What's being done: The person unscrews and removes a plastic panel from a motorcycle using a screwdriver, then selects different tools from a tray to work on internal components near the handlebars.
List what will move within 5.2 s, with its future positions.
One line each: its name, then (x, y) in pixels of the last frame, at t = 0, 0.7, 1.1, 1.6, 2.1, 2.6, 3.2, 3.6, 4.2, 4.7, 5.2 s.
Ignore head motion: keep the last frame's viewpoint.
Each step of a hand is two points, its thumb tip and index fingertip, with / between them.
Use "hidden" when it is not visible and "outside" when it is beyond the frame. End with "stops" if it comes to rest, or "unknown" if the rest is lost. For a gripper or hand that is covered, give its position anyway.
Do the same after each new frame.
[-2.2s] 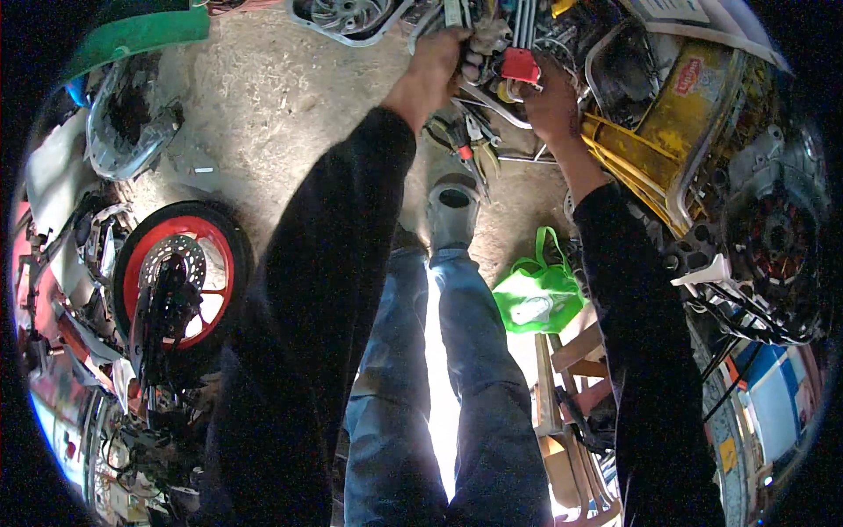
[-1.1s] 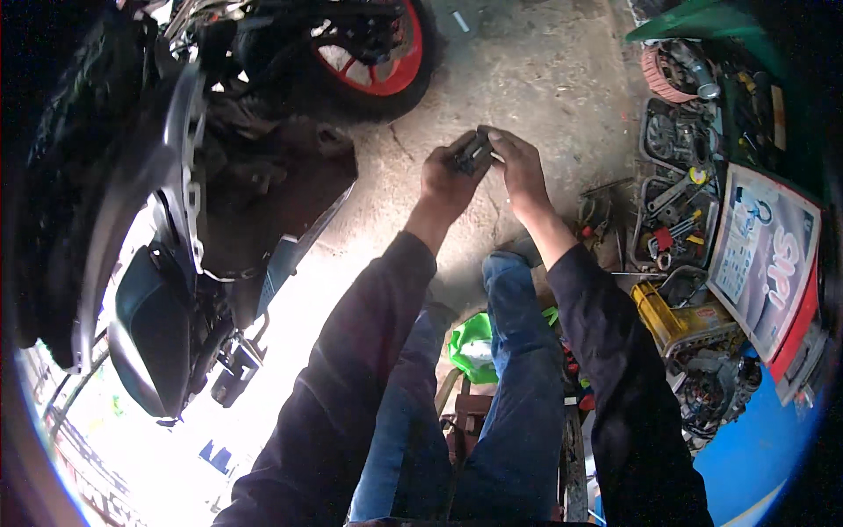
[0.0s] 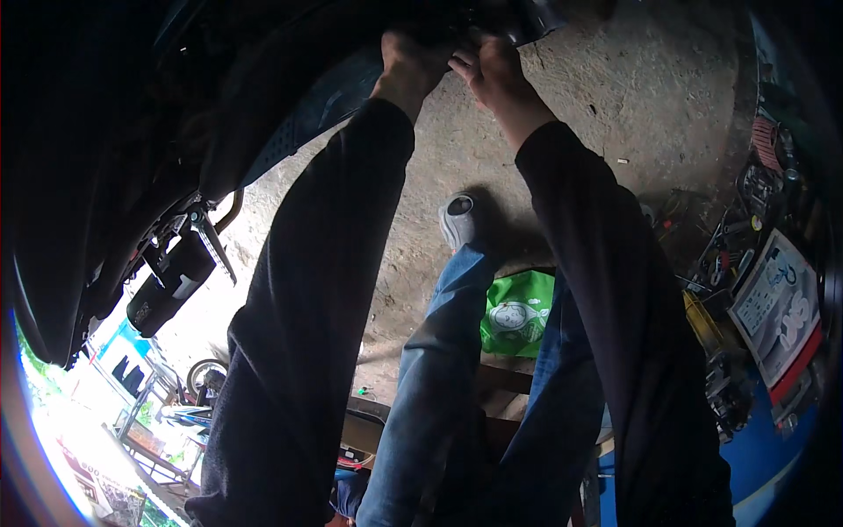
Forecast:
hex key set in red holder: (727, 259) (727, 259) (727, 259) (727, 259) (727, 259) (728, 257) (750, 271) (772, 242) (755, 230) (748, 231) (754, 236)
left hand: (409, 13)/outside (476, 80)/(488, 83) (627, 150)/(620, 152) (713, 197)/(703, 192) (715, 191)/(712, 192) (720, 220)/(724, 215) (737, 260)/(753, 268) (771, 244)/(770, 233) (756, 224)/(749, 218) (753, 224)/(746, 225) (758, 221)/(753, 229)
right hand: (474, 32)/(463, 31) (529, 98)/(515, 88) (646, 182)/(638, 169) (706, 228)/(702, 216) (691, 247)/(688, 240) (716, 246)/(717, 247) (752, 266)/(745, 261) (740, 245)/(735, 250) (727, 259)/(727, 262) (727, 244)/(725, 246) (739, 241)/(735, 247)

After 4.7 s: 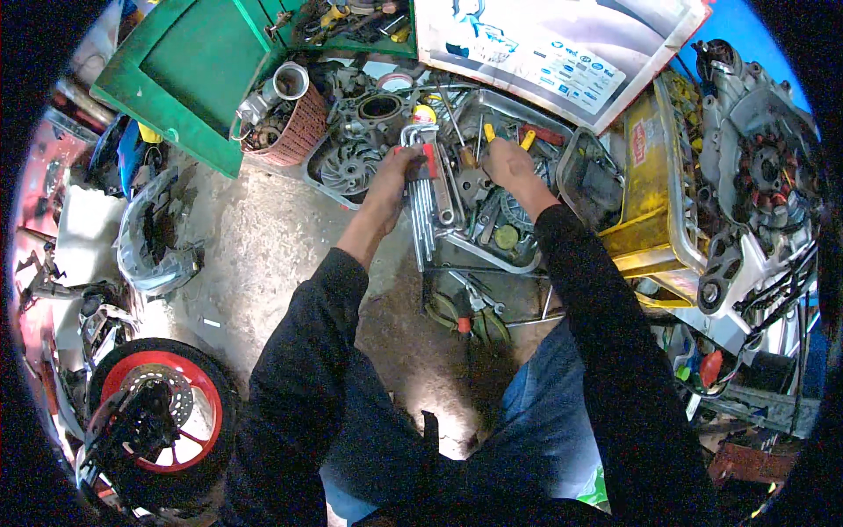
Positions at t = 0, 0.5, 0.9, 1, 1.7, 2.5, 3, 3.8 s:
hex key set in red holder: (420, 179) (417, 177) (398, 175) (400, 173) (379, 179) (409, 197) (408, 193) (401, 209)
long silver hex key: hidden (478, 111) (457, 94) (456, 93) (455, 128) (447, 151) (464, 137) (402, 164)
left hand: (414, 146)/(428, 155) (398, 148)/(423, 149) (393, 156)/(414, 152) (399, 161)/(421, 155) (424, 203)/(420, 169) (440, 233)/(436, 192) (438, 224)/(435, 193) (428, 215)/(426, 208)
right hand: (486, 159)/(493, 158) (474, 133)/(488, 133) (491, 105)/(488, 102) (496, 102)/(492, 103) (470, 115)/(478, 119) (467, 119)/(480, 120) (467, 112)/(479, 112) (419, 145)/(418, 150)

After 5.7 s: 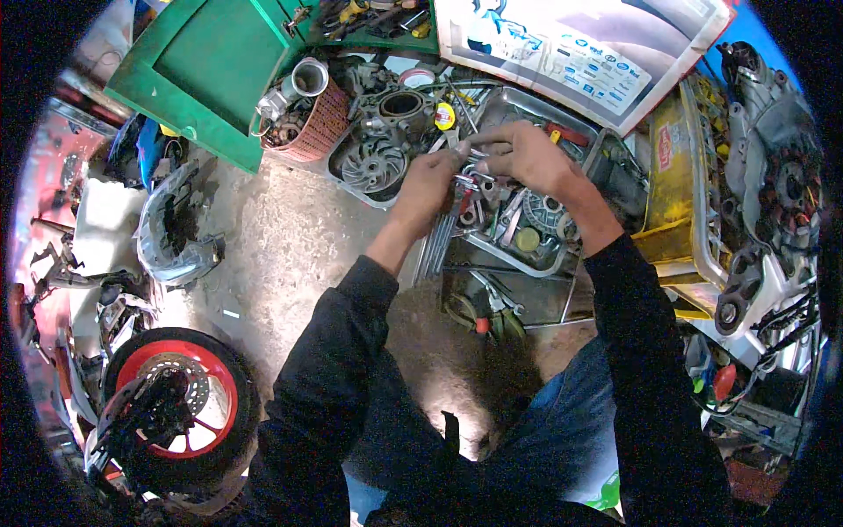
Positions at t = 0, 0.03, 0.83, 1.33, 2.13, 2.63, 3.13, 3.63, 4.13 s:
hex key set in red holder: (453, 206) (451, 206) (436, 204) (440, 202) (462, 163) (504, 145) (504, 125) stops
chrome T-handle socket wrench: (569, 299) (569, 299) (569, 299) (569, 299) (569, 299) (569, 299) (569, 299) (569, 299) (576, 269)
left hand: (465, 146)/(474, 167) (463, 145)/(472, 167) (442, 142)/(454, 160) (451, 153)/(457, 160) (442, 106)/(458, 112) (484, 246)/(500, 179) (492, 224)/(519, 193) (487, 195)/(514, 172) (472, 266)/(476, 259)
right hand: (477, 167)/(473, 152) (476, 168)/(473, 154) (455, 174)/(457, 145) (463, 159)/(451, 139) (464, 192)/(464, 173) (511, 170)/(509, 154) (528, 189)/(530, 168) (515, 254)/(517, 241) (557, 283)/(561, 278)

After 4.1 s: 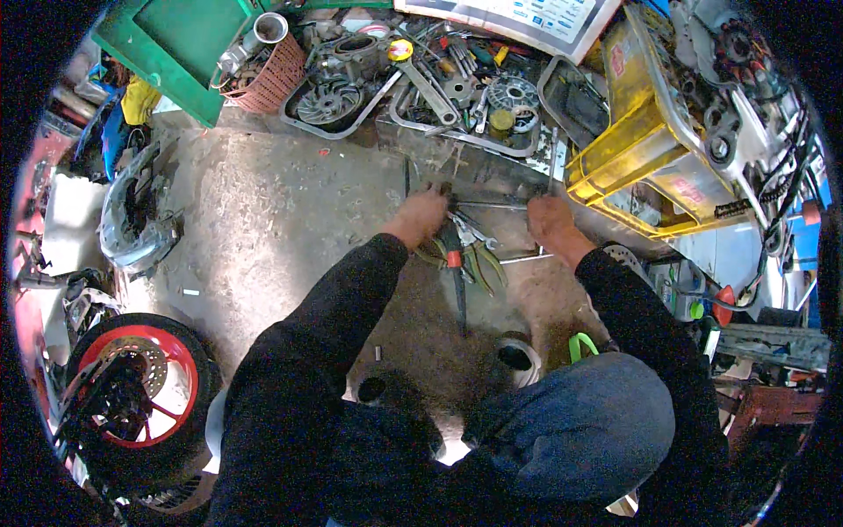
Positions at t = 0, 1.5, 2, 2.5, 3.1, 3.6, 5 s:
chrome T-handle socket wrench: (548, 198) (450, 207) (474, 134) (491, 41) (495, 43) (487, 56) hidden
dark T-handle socket wrench: (458, 203) (407, 246) (388, 136) (420, 10) (425, 29) (437, 34) (466, 98)
bunch of pliers and spanners: (437, 240) (428, 251) (399, 138) (425, 33) (449, 44) (447, 38) (472, 42)
left hand: (438, 209)/(441, 203) (410, 276)/(415, 236) (386, 160)/(364, 131) (436, 43)/(433, 24) (436, 62)/(429, 34) (426, 56)/(411, 35) (452, 81)/(452, 89)
right hand: (529, 219)/(533, 214) (466, 230)/(464, 216) (476, 141)/(479, 137) (499, 65)/(503, 69) (493, 55)/(495, 56) (476, 81)/(493, 92) (488, 66)/(493, 74)

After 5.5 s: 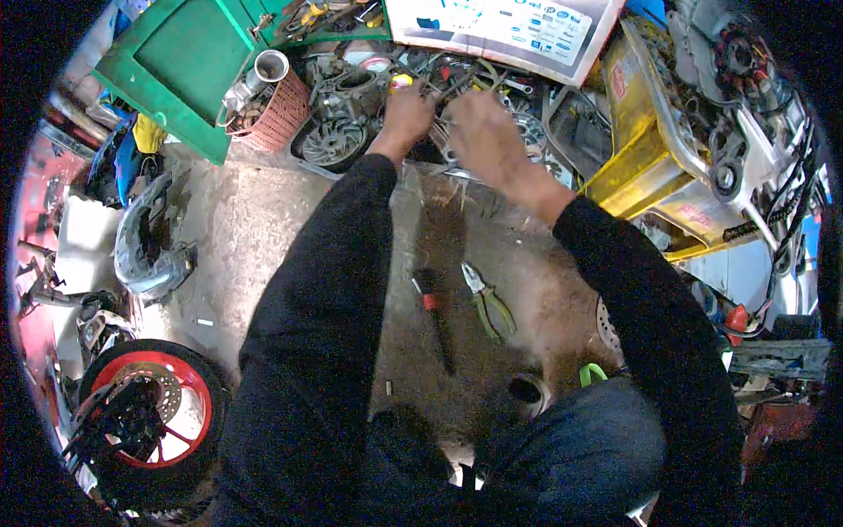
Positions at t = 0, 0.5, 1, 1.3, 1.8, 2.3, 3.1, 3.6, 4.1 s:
dark T-handle socket wrench: (456, 121) (442, 111) hidden hidden hidden hidden hidden hidden hidden
black brush with red band: (432, 308) (431, 304) (421, 212) (414, 134) (423, 104) hidden hidden hidden hidden
green-handled combination pliers: (486, 299) (491, 301) (457, 212) (483, 116) (483, 100) hidden hidden hidden hidden
left hand: (440, 96)/(427, 85) (431, 284)/(448, 263) (404, 205)/(395, 194) (400, 120)/(391, 113) (478, 123)/(463, 93) (383, 136)/(379, 110) (268, 352)/(265, 343) (341, 336)/(335, 324) (347, 385)/(341, 370)
right hand: (453, 138)/(451, 119) (465, 284)/(454, 260) (447, 174)/(443, 155) (478, 74)/(484, 37) (485, 79)/(490, 70) (379, 105)/(375, 78) (299, 296)/(285, 287) (343, 330)/(330, 313) (331, 377)/(309, 340)

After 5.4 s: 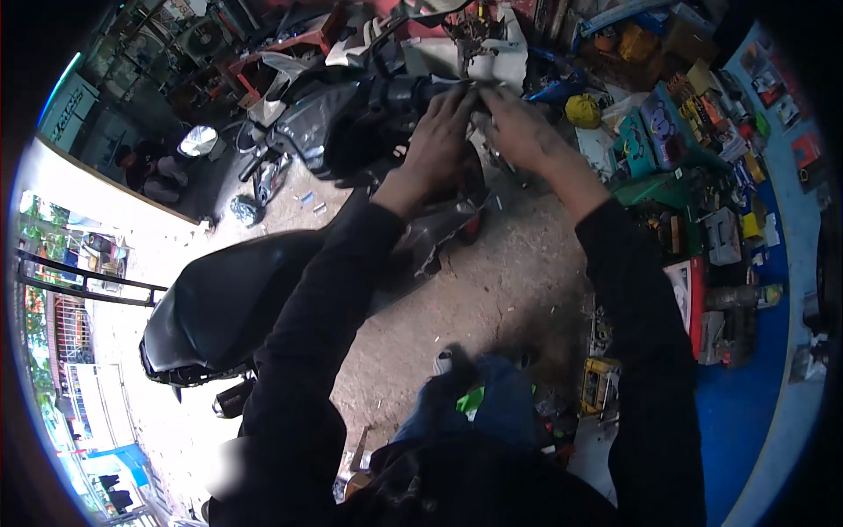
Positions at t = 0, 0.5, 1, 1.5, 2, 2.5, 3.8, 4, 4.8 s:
black motorcycle handlebar with mirror: (362, 112) (362, 123) (368, 147) (350, 167) (350, 176) (342, 178) (344, 163) stops
left hand: (473, 146)/(476, 93) (471, 161)/(483, 112) (458, 211)/(463, 166) (441, 259)/(442, 222) (417, 302)/(423, 262) (412, 306)/(422, 265) (416, 269)/(419, 253) (413, 276)/(423, 252) (417, 279)/(425, 261)
right hand: (491, 121)/(488, 87) (502, 128)/(495, 113) (474, 186)/(476, 164) (440, 258)/(447, 242) (422, 291)/(428, 281) (421, 295)/(427, 289) (410, 288)/(415, 284) (412, 291)/(415, 287) (416, 294)/(419, 290)

